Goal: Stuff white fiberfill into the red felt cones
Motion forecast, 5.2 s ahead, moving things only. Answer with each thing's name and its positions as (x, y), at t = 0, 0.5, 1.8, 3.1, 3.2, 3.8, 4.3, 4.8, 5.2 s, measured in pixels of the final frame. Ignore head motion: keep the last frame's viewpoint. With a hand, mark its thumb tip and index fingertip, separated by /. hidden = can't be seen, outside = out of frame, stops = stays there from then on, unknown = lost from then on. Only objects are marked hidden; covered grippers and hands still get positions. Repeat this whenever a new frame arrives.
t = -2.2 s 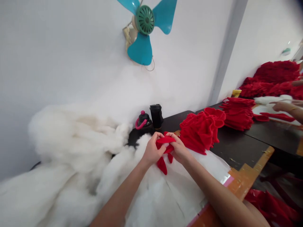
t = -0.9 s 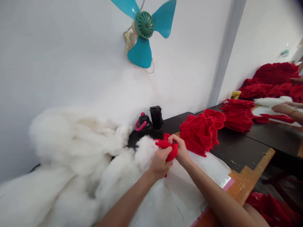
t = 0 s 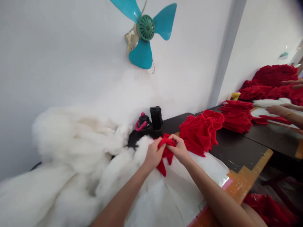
red felt cone: (166, 143) (161, 147) (167, 147) (165, 139) (164, 139) (160, 136) (160, 140) (160, 136) (159, 139)
clump of white fiberfill: (143, 149) (143, 149) (143, 149) (158, 156) (157, 157) (170, 150) (159, 158) (167, 153) (165, 158)
left hand: (165, 144)/(165, 148) (161, 147)/(164, 140) (167, 153)/(171, 149) (162, 147)/(156, 135) (161, 147)/(153, 133) (163, 144)/(165, 137) (157, 145)/(151, 147) (164, 147)/(163, 143) (157, 147)/(154, 148)
right hand: (167, 146)/(170, 145) (161, 151)/(164, 151) (169, 147)/(172, 147) (165, 144)/(163, 138) (163, 149)/(162, 140) (168, 144)/(170, 138) (162, 154)/(165, 150) (167, 146)/(171, 146) (163, 148)/(167, 146)

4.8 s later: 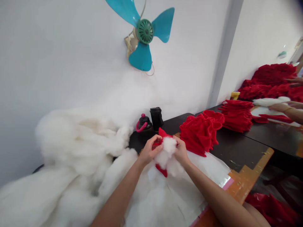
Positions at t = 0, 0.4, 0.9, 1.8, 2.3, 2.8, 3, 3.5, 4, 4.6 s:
red felt cone: (161, 137) (160, 140) (167, 144) (165, 138) (161, 138) (166, 136) (164, 134) (172, 135) (179, 133) (164, 140)
clump of white fiberfill: (168, 153) (165, 158) (177, 163) (178, 148) (167, 151) (173, 147) (167, 153) (165, 151) (142, 139) (139, 145)
left hand: (165, 147)/(164, 144) (157, 148)/(154, 149) (167, 154)/(168, 152) (165, 151)/(162, 147) (155, 147)/(150, 147) (161, 143)/(158, 140) (164, 146)/(158, 136) (157, 149)/(165, 142) (137, 139)/(138, 133) (155, 150)/(157, 147)
right hand: (167, 147)/(172, 146) (164, 149)/(167, 147) (174, 145)/(179, 146) unknown

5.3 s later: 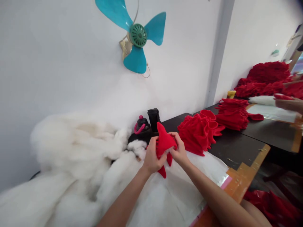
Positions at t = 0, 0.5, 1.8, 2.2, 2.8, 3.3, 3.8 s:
red felt cone: (164, 140) (160, 140) (164, 142) (166, 144) (158, 138) (152, 145) (160, 145)
left hand: (166, 153)/(162, 139) (156, 148)/(153, 150) (162, 151)/(161, 145) (160, 152)/(160, 152) (159, 146)/(160, 144) (151, 137)/(153, 139) (154, 140)/(159, 140)
right hand: (169, 148)/(167, 136) (172, 145)/(172, 142) (168, 147)/(166, 137) (172, 145)/(171, 141) (160, 148)/(159, 145) (156, 165)/(156, 162) (161, 148)/(158, 155)

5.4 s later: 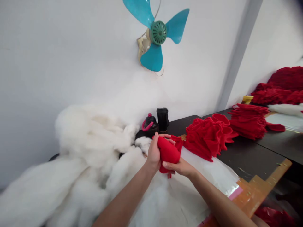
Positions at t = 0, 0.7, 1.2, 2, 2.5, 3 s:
red felt cone: (168, 151) (169, 151) (160, 145) (168, 150) (163, 147) (168, 143)
left hand: (156, 132)/(169, 138) (172, 141)/(169, 141) (151, 129)/(154, 131) (162, 135)/(168, 138) (158, 134)/(163, 137) (161, 133)/(164, 130)
right hand: (163, 164)/(161, 158) (163, 163)/(159, 154) (163, 157)/(162, 157) (171, 148)/(161, 151) (157, 173)/(154, 158) (178, 138)/(165, 138)

